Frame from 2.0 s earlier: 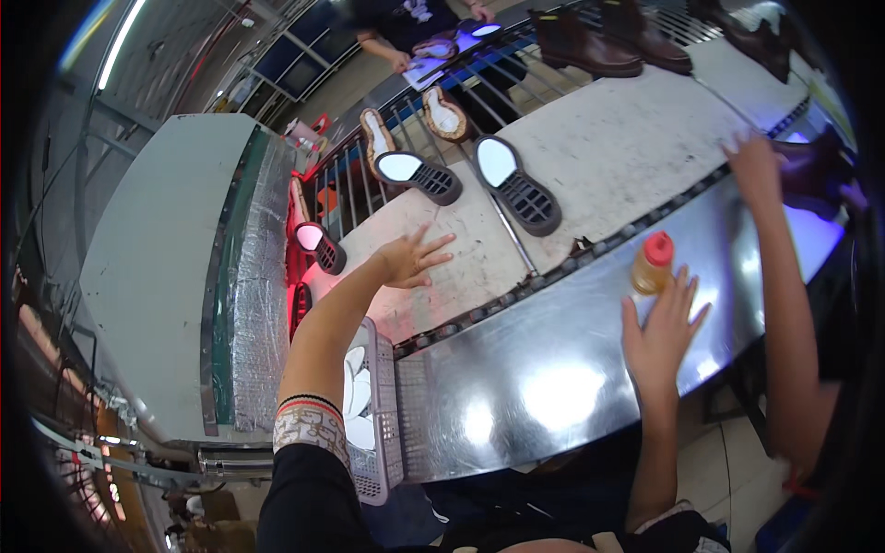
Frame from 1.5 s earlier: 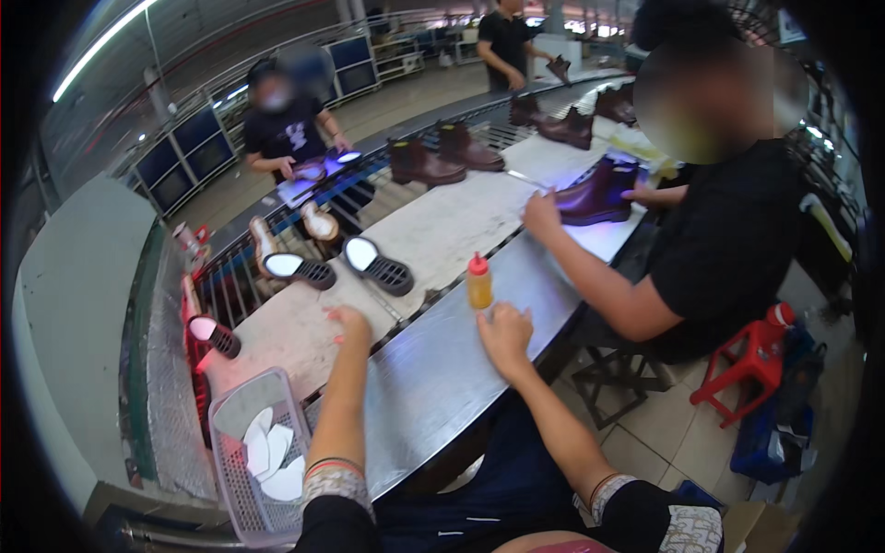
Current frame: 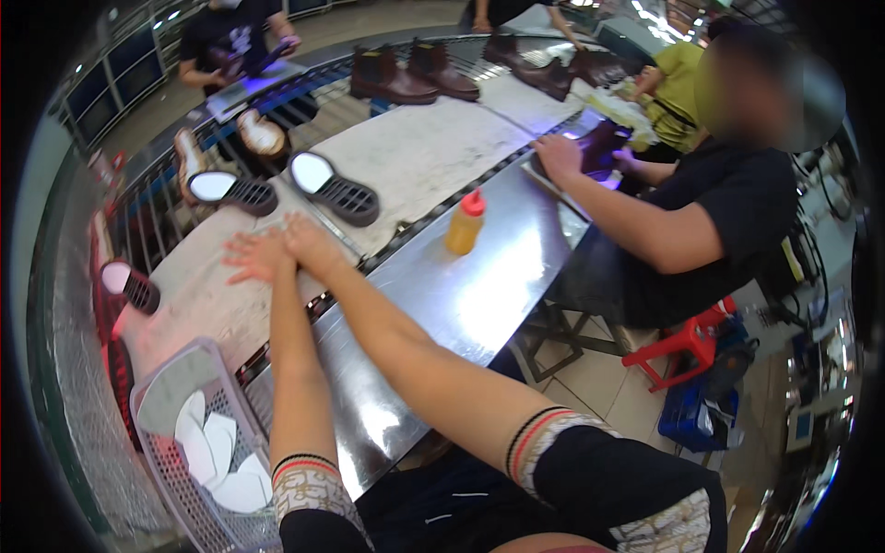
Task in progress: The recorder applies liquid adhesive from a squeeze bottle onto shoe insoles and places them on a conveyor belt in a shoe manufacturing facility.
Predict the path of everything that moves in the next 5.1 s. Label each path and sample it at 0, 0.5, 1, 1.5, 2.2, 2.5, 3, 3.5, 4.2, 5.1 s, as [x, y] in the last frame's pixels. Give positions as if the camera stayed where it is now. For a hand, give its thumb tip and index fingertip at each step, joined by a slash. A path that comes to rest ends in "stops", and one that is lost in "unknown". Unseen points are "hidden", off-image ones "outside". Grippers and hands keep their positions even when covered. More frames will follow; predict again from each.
right hand: [290, 241]/[276, 225] [296, 248]/[290, 230] [297, 268]/[304, 236] [302, 279]/[312, 247] [324, 252]/[324, 249] [335, 252]/[334, 250] [358, 365]/[356, 357] unknown

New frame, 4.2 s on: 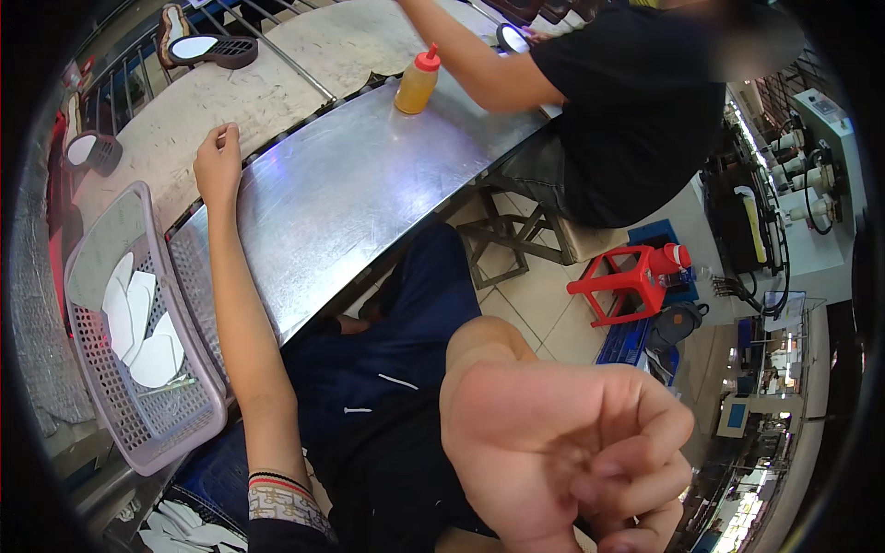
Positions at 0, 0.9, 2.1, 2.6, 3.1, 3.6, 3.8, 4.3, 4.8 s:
left hand: [232, 126]/[228, 126] [229, 129]/[225, 130] [213, 132]/[215, 123] [212, 132]/[213, 127] [213, 135]/[213, 131] [213, 133]/[216, 133] [212, 135]/[216, 136] [221, 138]/[220, 137] [225, 140]/[219, 136]
right hand: outside outside outside [509, 139]/[470, 160] [472, 159]/[439, 179] [491, 158]/[475, 199] [495, 144]/[461, 189] [353, 149]/[360, 197] [262, 227]/[262, 221]

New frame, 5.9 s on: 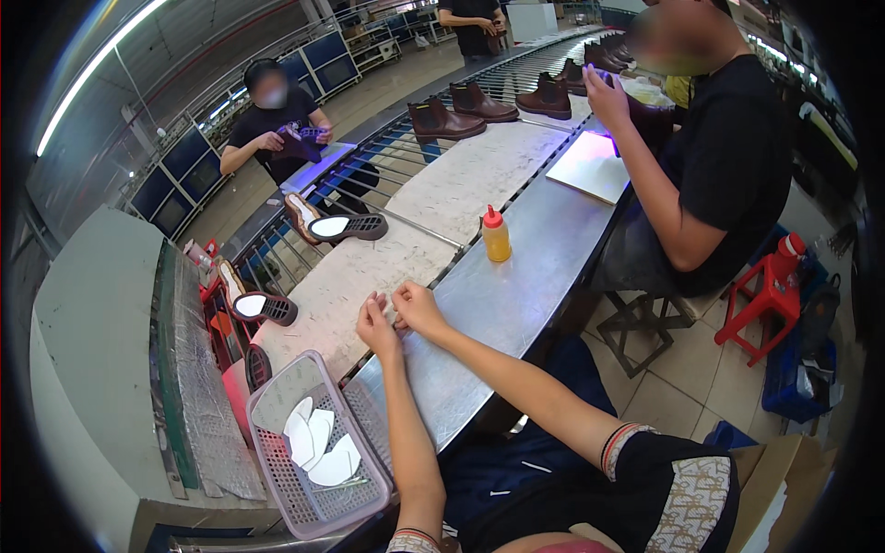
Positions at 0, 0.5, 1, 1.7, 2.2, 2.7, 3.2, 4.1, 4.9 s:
left hand: [375, 297]/[381, 292] [381, 293]/[386, 281] [411, 310]/[424, 294] [433, 316]/[436, 306] [418, 311]/[431, 309] [421, 332]/[429, 309] [433, 327]/[439, 330] [421, 328]/[428, 331] [389, 319]/[416, 320]
right hand: [393, 294]/[396, 301] [405, 276]/[398, 297] [442, 251]/[417, 288] [419, 263]/[389, 306] [438, 256]/[394, 281] [422, 272]/[376, 316] [399, 288]/[384, 336] [398, 292]/[395, 344] [405, 285]/[414, 348]

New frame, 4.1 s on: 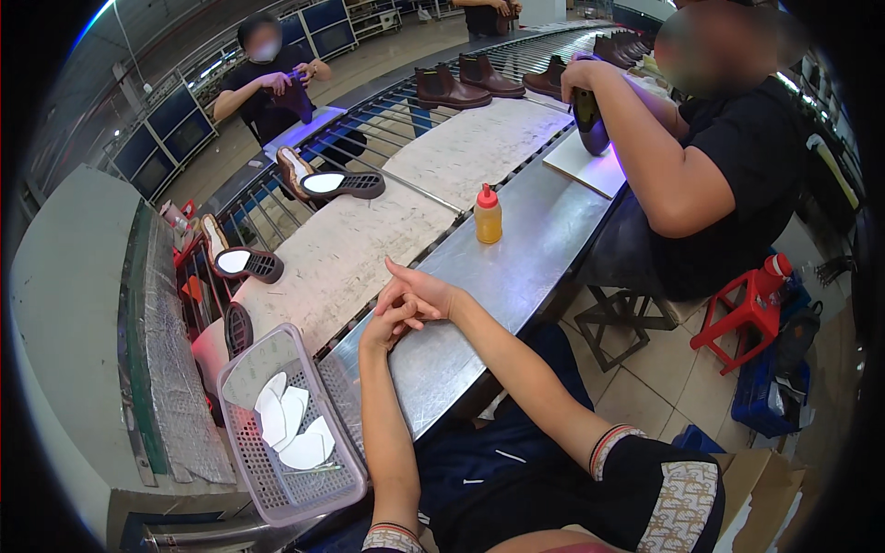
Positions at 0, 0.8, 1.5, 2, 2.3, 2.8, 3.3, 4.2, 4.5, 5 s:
left hand: [412, 301]/[418, 305] [377, 289]/[406, 292] [396, 297]/[401, 278] [352, 283]/[367, 271] [363, 280]/[365, 268] [360, 278]/[357, 258] [332, 288]/[335, 271] [336, 283]/[341, 267] stops
right hand: [389, 260]/[382, 316] [399, 252]/[405, 322] [375, 279]/[388, 323] [356, 262]/[359, 284] [365, 262]/[368, 282] [362, 262]/[353, 258] [343, 289]/[332, 275] [339, 286]/[336, 268] stops

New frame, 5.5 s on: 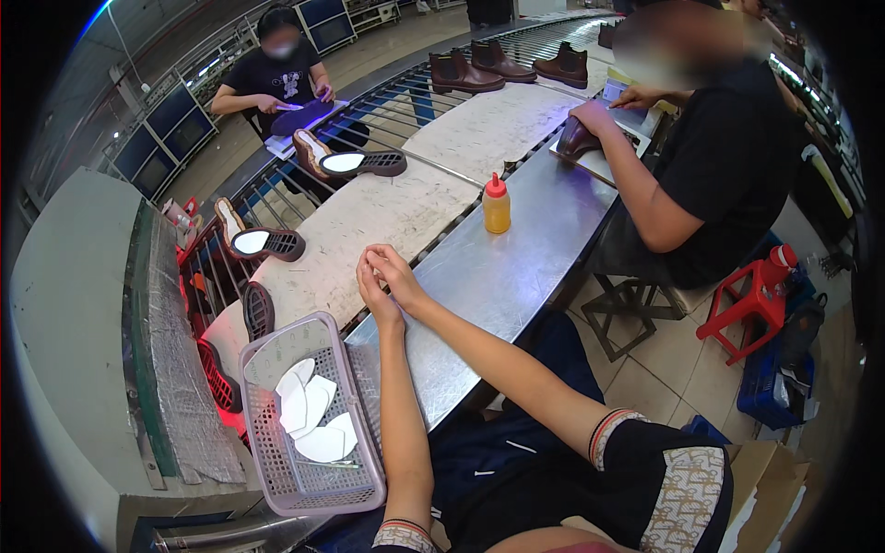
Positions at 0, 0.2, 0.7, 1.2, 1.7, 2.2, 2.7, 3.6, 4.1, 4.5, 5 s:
left hand: [363, 265]/[371, 249] [348, 272]/[373, 263] [351, 271]/[371, 263] [353, 272]/[357, 255] [354, 271]/[358, 254] [351, 275]/[357, 259] [348, 277]/[360, 270] [346, 279]/[359, 270] [343, 281]/[356, 273] stops
right hand: [371, 254]/[365, 253] [379, 247]/[376, 262] [373, 252]/[369, 266] [368, 257]/[358, 254] [366, 259]/[356, 256] [364, 259]/[356, 266] [363, 259]/[358, 272] [360, 263]/[354, 274] [356, 264]/[352, 276] stops

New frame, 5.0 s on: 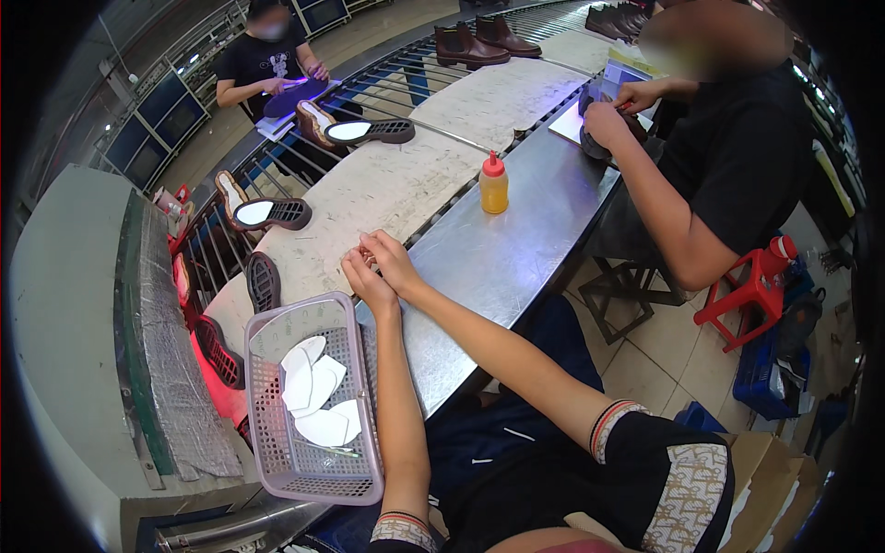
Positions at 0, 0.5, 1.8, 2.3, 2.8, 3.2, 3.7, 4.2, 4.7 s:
left hand: [349, 253]/[362, 247] [348, 254]/[362, 246] [349, 254]/[353, 250] [347, 256]/[351, 251] [344, 258]/[348, 252] stops
right hand: [364, 236]/[362, 250] [363, 237]/[360, 248] [353, 244]/[350, 252] [351, 246]/[349, 252] [350, 248]/[347, 254] [348, 249]/[345, 255] stops

